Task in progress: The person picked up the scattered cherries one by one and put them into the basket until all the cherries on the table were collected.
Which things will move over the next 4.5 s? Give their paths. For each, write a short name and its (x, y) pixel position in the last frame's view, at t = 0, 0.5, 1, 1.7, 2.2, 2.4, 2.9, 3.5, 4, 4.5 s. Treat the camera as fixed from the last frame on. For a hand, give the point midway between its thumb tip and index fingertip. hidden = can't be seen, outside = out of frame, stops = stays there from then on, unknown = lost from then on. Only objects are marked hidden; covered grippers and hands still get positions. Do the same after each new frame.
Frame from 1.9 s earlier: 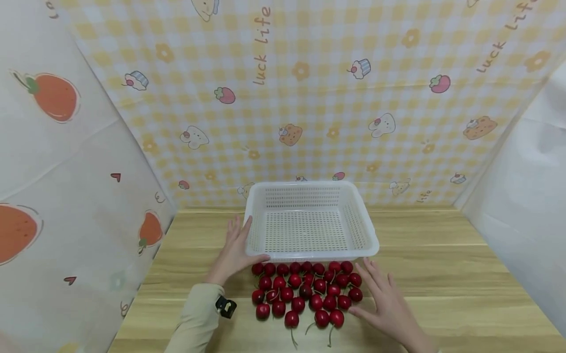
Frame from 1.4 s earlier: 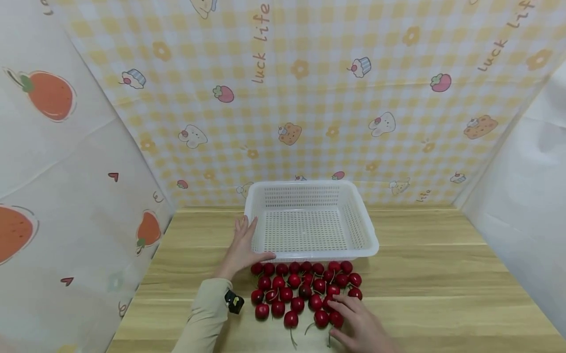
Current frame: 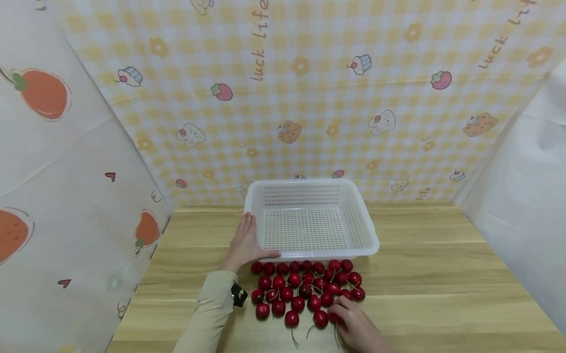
red cherry: (335, 317) (345, 296) (340, 220) (313, 200) (313, 207) (313, 209) (311, 215) (311, 226) stops
right hand: (329, 322) (342, 299) (333, 226) (308, 206) (309, 216) (308, 219) (308, 221) (296, 203) (311, 240) (313, 311)

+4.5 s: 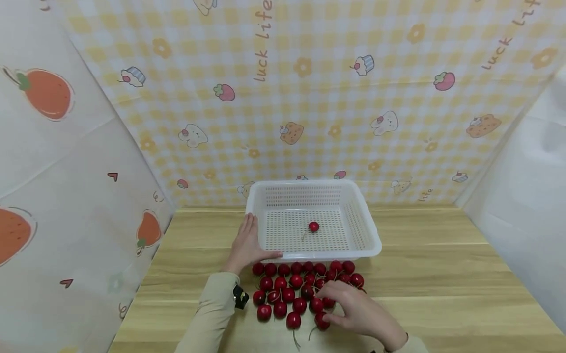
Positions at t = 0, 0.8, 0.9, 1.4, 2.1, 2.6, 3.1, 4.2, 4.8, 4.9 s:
red cherry: (322, 321) (322, 322) (322, 322) (323, 323) (324, 319) (326, 274) (313, 202) (307, 207) (306, 214) (306, 215)
right hand: (316, 312) (316, 331) (317, 332) (315, 332) (315, 328) (321, 280) (307, 210) (304, 214) stops

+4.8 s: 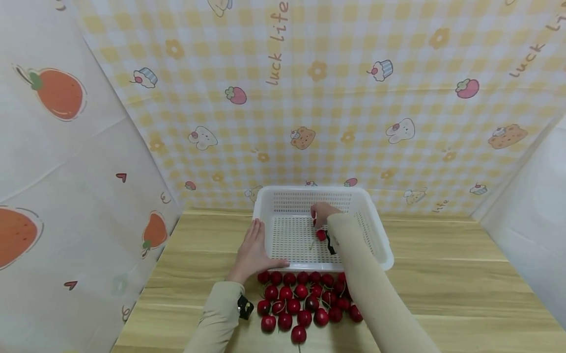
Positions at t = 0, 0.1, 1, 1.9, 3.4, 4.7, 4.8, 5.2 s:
red cherry: (371, 311) (371, 311) (371, 311) (370, 312) (372, 303) (364, 242) (358, 226) (341, 190)
right hand: (312, 226) (311, 225) (325, 225) (361, 323) (367, 305) (358, 243) (353, 227) (336, 193)

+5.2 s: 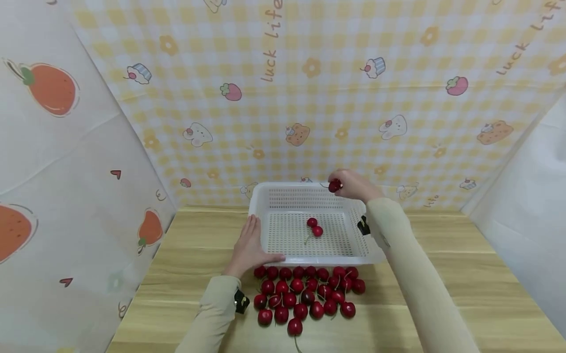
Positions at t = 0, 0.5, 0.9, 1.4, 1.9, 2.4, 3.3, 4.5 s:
red cherry: (335, 185) (334, 202) (331, 209) (342, 230) stops
right hand: (331, 189) (331, 207) (330, 216) (328, 217) (326, 193) (342, 242) (346, 316) (344, 312)

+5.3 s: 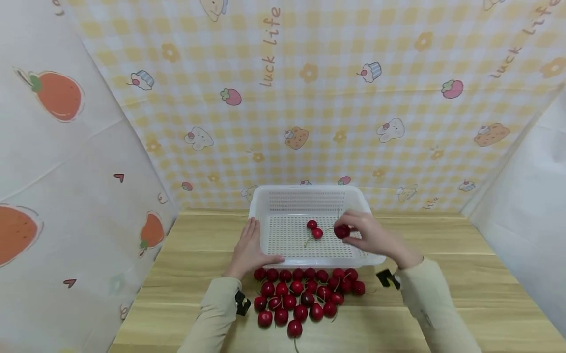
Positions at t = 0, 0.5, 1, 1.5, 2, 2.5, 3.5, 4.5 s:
red cherry: (342, 230) (325, 193) (320, 203) (322, 215) (323, 217) (327, 222) stops
right hand: (336, 237) (320, 197) (317, 209) (320, 220) (319, 222) (316, 208) (313, 310) (320, 314)

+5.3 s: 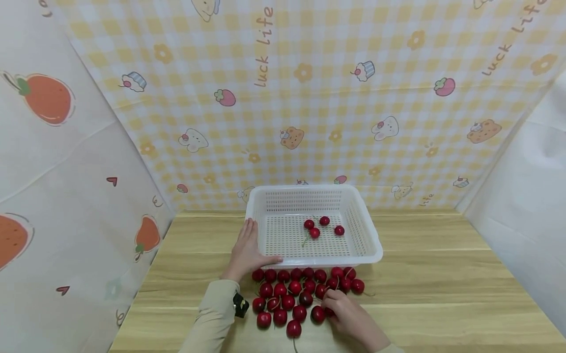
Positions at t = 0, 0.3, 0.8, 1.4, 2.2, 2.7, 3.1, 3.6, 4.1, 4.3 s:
red cherry: (329, 311) (328, 310) (328, 303) (328, 281) (330, 192) (332, 199) (334, 208) (333, 212) (334, 219) (334, 219)
right hand: (324, 317) (323, 316) (321, 310) (323, 284) (323, 197) (330, 201) (333, 212) (332, 217) (328, 210) (321, 197)

